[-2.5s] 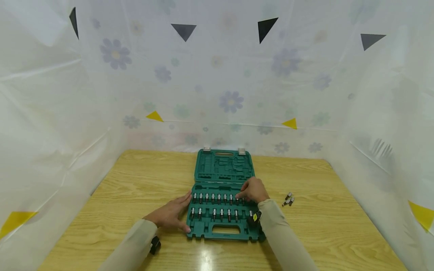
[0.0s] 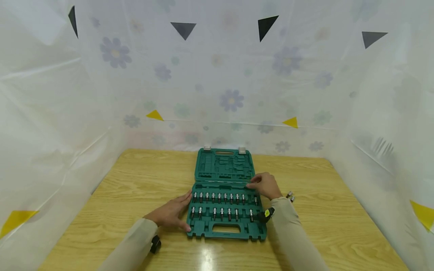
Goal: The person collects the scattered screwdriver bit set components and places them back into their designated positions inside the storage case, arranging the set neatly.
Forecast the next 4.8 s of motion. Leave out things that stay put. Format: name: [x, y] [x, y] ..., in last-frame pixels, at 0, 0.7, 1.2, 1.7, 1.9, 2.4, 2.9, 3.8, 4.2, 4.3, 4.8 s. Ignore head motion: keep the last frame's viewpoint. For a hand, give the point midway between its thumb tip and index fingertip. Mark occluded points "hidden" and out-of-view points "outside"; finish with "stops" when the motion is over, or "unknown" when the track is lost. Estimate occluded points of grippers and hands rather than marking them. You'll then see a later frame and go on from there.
chrome socket with dark screwdriver bit: [293, 199] [293, 199] [293, 199] [292, 200] [291, 200] [293, 202] [294, 200] [264, 189] [252, 193] [251, 194] [249, 197]
right hand: [250, 184] [282, 188] [296, 198] [294, 202] [295, 202] [296, 204] [295, 196] [265, 185] [254, 189] [253, 191] [251, 195]

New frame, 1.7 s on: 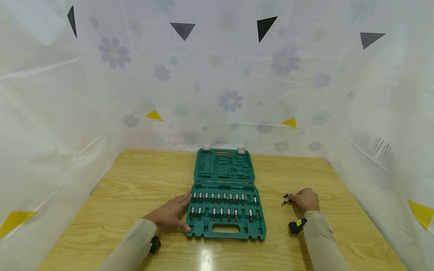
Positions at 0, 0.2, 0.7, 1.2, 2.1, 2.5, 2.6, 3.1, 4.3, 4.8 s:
chrome socket with dark screwdriver bit: [291, 200] [291, 200] [292, 202] [293, 200] [263, 189] [251, 193] [251, 194] [248, 197] stops
right hand: [294, 202] [294, 202] [295, 203] [294, 195] [264, 185] [254, 189] [253, 191] [250, 195] stops

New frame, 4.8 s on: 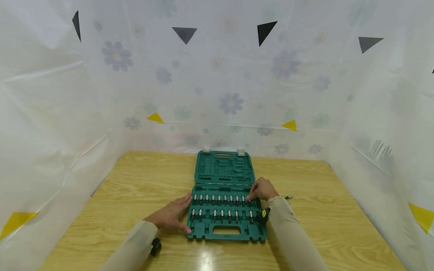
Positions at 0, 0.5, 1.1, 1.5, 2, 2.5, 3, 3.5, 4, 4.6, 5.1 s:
chrome socket with dark screwdriver bit: [289, 196] [289, 196] [289, 196] [289, 196] [289, 196] [289, 198] [289, 199] [289, 200] [289, 200] [286, 191] [261, 190]
right hand: [250, 198] [250, 198] [250, 198] [252, 195] [285, 191] [293, 198] [291, 199] [290, 199] [291, 199] [286, 187] [262, 185]

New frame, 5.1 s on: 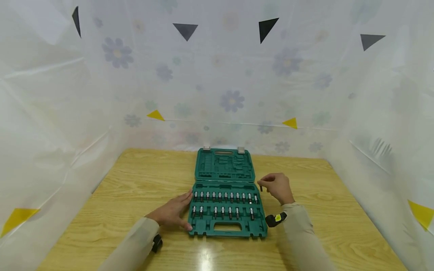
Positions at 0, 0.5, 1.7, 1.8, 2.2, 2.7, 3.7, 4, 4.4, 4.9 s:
chrome socket with dark screwdriver bit: [261, 187] [240, 192] [210, 209] stops
right hand: [262, 182] [242, 189] [212, 207] stops

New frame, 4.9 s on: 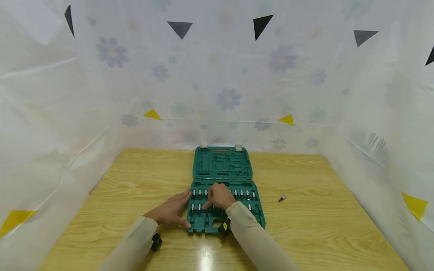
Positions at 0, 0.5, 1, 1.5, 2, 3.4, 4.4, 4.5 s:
chrome socket with dark screwdriver bit: [282, 198] [282, 198] [282, 198] [282, 198] [281, 199] [277, 195] [244, 205] [242, 206]
right hand: [208, 206] [242, 191] [293, 191] [289, 198] [284, 199] [278, 192] [246, 203] [244, 204]

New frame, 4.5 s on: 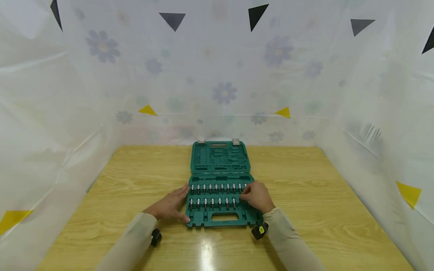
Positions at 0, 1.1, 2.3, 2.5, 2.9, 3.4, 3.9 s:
right hand: [243, 197] [241, 200] [244, 199] [244, 199] [245, 198] [244, 196] [256, 160]

